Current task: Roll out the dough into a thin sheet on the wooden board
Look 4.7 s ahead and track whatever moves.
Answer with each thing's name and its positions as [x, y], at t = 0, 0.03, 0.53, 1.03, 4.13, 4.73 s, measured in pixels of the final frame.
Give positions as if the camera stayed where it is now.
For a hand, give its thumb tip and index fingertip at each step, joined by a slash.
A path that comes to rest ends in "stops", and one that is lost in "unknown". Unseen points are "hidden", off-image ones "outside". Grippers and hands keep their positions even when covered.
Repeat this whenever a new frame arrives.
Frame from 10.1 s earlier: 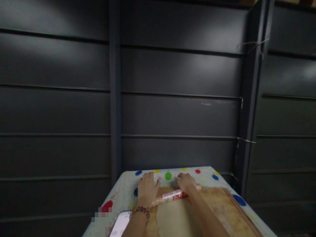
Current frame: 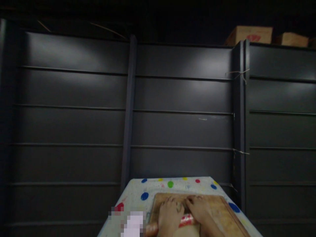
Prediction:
wooden rolling pin with red and white label: [179, 222] [179, 222] [178, 217] [175, 217] [174, 203] [173, 203]
left hand: [179, 207]/[179, 205] [179, 206]/[178, 204] [175, 197]/[177, 198] [173, 197]/[175, 199] [165, 191]/[162, 185] [163, 188]/[160, 184]
right hand: [184, 202]/[186, 198] [184, 201]/[186, 198] [186, 191]/[185, 195] [184, 203]/[184, 207] [183, 187]/[182, 188] [182, 186]/[181, 186]

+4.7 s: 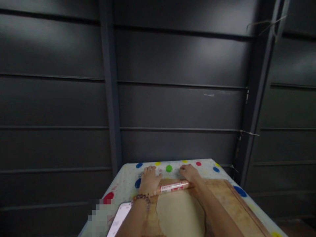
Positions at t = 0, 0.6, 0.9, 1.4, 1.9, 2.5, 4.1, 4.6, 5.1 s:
wooden rolling pin with red and white label: [171, 188] [170, 187] [170, 186] [170, 186] [169, 186] [170, 186] [173, 190] [174, 195] [177, 205]
left hand: [160, 174]/[156, 169] [159, 172]/[156, 168] [159, 171]/[156, 168] [160, 172]/[159, 166] [158, 170]/[155, 167] [158, 171]/[155, 168] [162, 184]/[162, 183] unknown
right hand: [181, 170]/[180, 170] [181, 170]/[180, 170] [181, 168]/[180, 169] [181, 167]/[180, 168] [181, 167]/[180, 168] [181, 167]/[181, 168] [184, 181]/[180, 181] [185, 183]/[181, 181] [190, 199]/[186, 186]

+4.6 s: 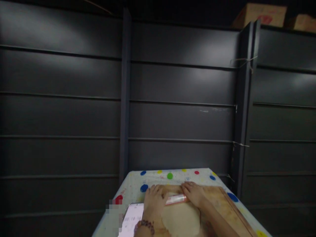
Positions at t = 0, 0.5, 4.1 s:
wooden rolling pin with red and white label: [175, 199] [177, 206] [181, 218]
right hand: [185, 188]/[182, 187] [188, 201]/[186, 191] [182, 211]/[176, 200]

